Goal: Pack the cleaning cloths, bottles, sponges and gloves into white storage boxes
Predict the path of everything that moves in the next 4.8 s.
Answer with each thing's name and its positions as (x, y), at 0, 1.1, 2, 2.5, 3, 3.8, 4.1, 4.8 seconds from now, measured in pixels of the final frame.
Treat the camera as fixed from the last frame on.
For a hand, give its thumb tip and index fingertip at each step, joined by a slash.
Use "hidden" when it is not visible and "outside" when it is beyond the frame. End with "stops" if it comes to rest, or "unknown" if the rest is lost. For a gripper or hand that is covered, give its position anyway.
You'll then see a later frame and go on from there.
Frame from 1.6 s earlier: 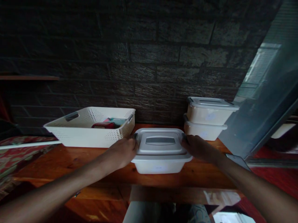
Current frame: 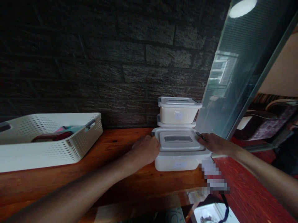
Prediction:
white storage box: (178, 113) (178, 113) (174, 110) (122, 114) (101, 139) (107, 157) (106, 159) (101, 166)
grey box lid with handle: (179, 102) (179, 102) (174, 97) (119, 92) (100, 116) (105, 136) (104, 137) (100, 142)
left hand: (157, 142)/(155, 151) (160, 124)/(149, 134) (157, 95)/(156, 99) (84, 85)/(83, 91) (49, 113)/(73, 116) (76, 140)/(83, 137) (75, 142)/(83, 138) (63, 154)/(74, 142)
right hand: (196, 138)/(202, 146) (201, 134)/(202, 135) (189, 95)/(190, 98) (150, 93)/(150, 97) unknown

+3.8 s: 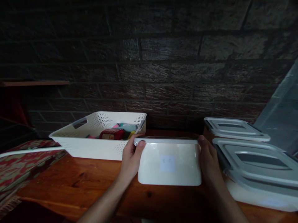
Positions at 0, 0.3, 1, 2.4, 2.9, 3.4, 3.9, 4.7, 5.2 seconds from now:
white storage box: (169, 162) (169, 164) (169, 173) (164, 180) (160, 182) (159, 176) stops
grey box lid with handle: (168, 140) (168, 140) (169, 145) (164, 155) (161, 157) (161, 158) (172, 135) (247, 150) (238, 148)
left hand: (143, 140)/(145, 137) (142, 142)/(144, 138) (138, 154)/(140, 142) (132, 155)/(133, 159) (127, 160)/(133, 162) (122, 166)/(127, 157) (131, 142)/(132, 143) (229, 144)/(230, 150) (217, 140)/(223, 145)
right hand: (200, 138)/(193, 143) (201, 139)/(193, 142) (207, 152)/(199, 142) (195, 156)/(194, 158) (201, 162)/(189, 169) (203, 183)/(196, 168) (233, 156)/(222, 148) outside outside

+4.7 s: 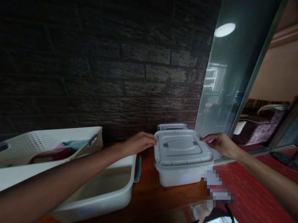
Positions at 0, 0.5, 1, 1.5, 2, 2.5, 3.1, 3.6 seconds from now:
grey box lid with handle: (182, 147) (177, 152) stops
teal cleaning cloth: (75, 145) (75, 145) (75, 145) (77, 148) (56, 138) (58, 137) (80, 139) (95, 142)
left hand: (156, 146)/(158, 150) (149, 144)/(155, 147) (61, 132)/(63, 136) (71, 149)/(73, 146) (56, 135)/(55, 131) (46, 128)/(51, 138) (86, 105)/(84, 114) (56, 138)/(59, 142)
right hand: (205, 144)/(201, 143) (208, 140)/(202, 140) (134, 131)/(131, 132) (74, 147)/(78, 144) (51, 127)/(58, 128) (66, 105)/(71, 109) (89, 126)/(93, 119) (113, 101)/(119, 112)

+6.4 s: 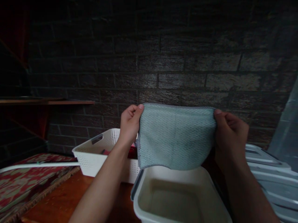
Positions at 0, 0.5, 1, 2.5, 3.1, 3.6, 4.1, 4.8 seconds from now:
teal cleaning cloth: (176, 136) (169, 134) (183, 142) (177, 171) (167, 155) (177, 139) stops
left hand: (143, 107)/(141, 115) (139, 105)/(139, 112) (144, 108)/(143, 115) (180, 133)/(181, 141) (143, 108)/(143, 110) (143, 108)/(147, 114) (143, 106)/(147, 116) (143, 106)/(146, 117)
right hand: (216, 112)/(211, 117) (215, 110)/(207, 110) (223, 114)/(217, 117) (187, 132)/(178, 129) (183, 141)/(183, 148) (218, 113)/(212, 121) unknown

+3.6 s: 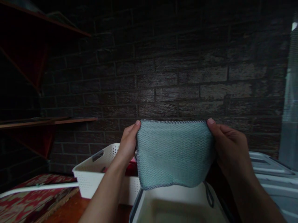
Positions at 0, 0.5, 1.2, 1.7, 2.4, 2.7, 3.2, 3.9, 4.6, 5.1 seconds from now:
teal cleaning cloth: (175, 153) (176, 153) (174, 153) (174, 153) (176, 155) (177, 157) (182, 189) (177, 173) (171, 183) (166, 175)
left hand: (140, 123)/(145, 128) (140, 122)/(145, 131) (140, 122)/(144, 132) (140, 122)/(144, 131) (141, 123)/(144, 132) (145, 124)/(147, 134) (162, 136)/(162, 140) (175, 153)/(169, 163) (161, 143)/(167, 143) (159, 143)/(163, 138)

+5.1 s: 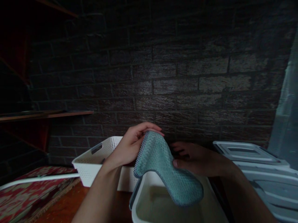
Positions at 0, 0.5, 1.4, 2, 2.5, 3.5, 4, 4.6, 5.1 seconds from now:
teal cleaning cloth: (163, 166) (155, 171) (175, 175) (176, 171) (176, 192) (172, 200) (177, 201) (179, 195) (175, 181)
left hand: (156, 136)/(160, 131) (155, 121)/(158, 119) (137, 147)/(143, 143) (140, 153)/(140, 154) (175, 153)/(170, 153) (180, 189)/(170, 175) (179, 182)/(175, 165) (174, 164)/(174, 156) (160, 153)/(158, 144)

